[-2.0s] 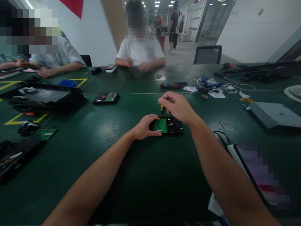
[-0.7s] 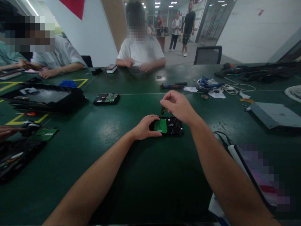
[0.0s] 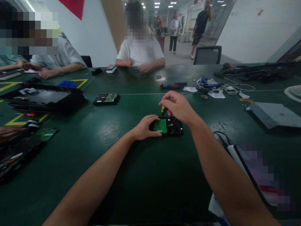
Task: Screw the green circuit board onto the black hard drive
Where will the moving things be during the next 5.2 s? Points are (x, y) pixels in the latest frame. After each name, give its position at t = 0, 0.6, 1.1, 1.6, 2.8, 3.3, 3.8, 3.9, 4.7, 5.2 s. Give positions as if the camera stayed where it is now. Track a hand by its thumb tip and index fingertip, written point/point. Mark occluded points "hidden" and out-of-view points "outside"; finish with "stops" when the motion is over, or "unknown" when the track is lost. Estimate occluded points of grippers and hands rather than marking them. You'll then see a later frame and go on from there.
right hand: (161, 101)/(163, 102) (160, 100)/(163, 103) (160, 99)/(156, 101) (160, 99)/(158, 103) (160, 100)/(162, 104) (160, 98)/(155, 101) (160, 98)/(158, 103) (159, 98)/(156, 103) (159, 97)/(157, 103) (159, 100)/(161, 103)

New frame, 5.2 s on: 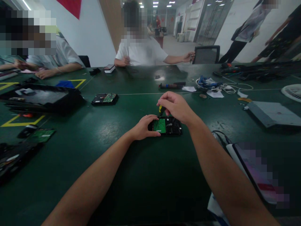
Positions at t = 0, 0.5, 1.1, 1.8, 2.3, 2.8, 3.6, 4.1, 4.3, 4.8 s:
right hand: (158, 100)/(160, 103) (156, 100)/(159, 104) (158, 97)/(153, 101) (157, 98)/(155, 103) (155, 100)/(159, 104) (154, 102)/(159, 104) (156, 100)/(159, 105) (156, 98)/(156, 105) (155, 101)/(160, 104) (158, 97)/(157, 103)

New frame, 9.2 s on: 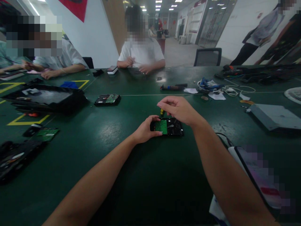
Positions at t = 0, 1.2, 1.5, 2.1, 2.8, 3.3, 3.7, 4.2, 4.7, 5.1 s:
right hand: (158, 104)/(159, 108) (159, 102)/(162, 106) (160, 100)/(159, 105) (161, 99)/(158, 104) (160, 99)/(158, 104) (159, 102)/(159, 105) (159, 102)/(160, 105) (160, 100)/(157, 104) (160, 100)/(157, 103) (158, 103)/(162, 106)

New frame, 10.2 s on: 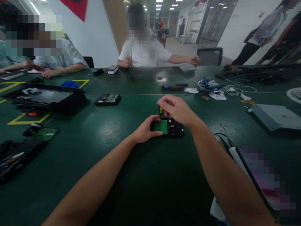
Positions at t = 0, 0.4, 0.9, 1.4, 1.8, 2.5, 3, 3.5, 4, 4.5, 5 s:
yellow and black screwdriver: (161, 111) (163, 111) (162, 112) (161, 109) (164, 111) (164, 113) (162, 112) (162, 107) (185, 102) (181, 111) (176, 114)
left hand: (162, 134)/(160, 116) (162, 134)/(160, 116) (162, 134)/(160, 117) (162, 134)/(160, 116) (162, 134)/(160, 117) (162, 133)/(160, 116) (162, 133)/(161, 117) (162, 133)/(160, 116) (162, 134)/(160, 115) (166, 140)/(161, 114) (158, 131)/(152, 111)
right hand: (158, 101)/(159, 106) (160, 100)/(161, 106) (159, 103)/(162, 106) (159, 100)/(158, 105) (159, 102)/(161, 106) (159, 104)/(163, 106) (159, 102)/(157, 106) (158, 107)/(158, 103) (185, 92)/(185, 92) (179, 114)/(176, 116) (174, 117)/(173, 120)

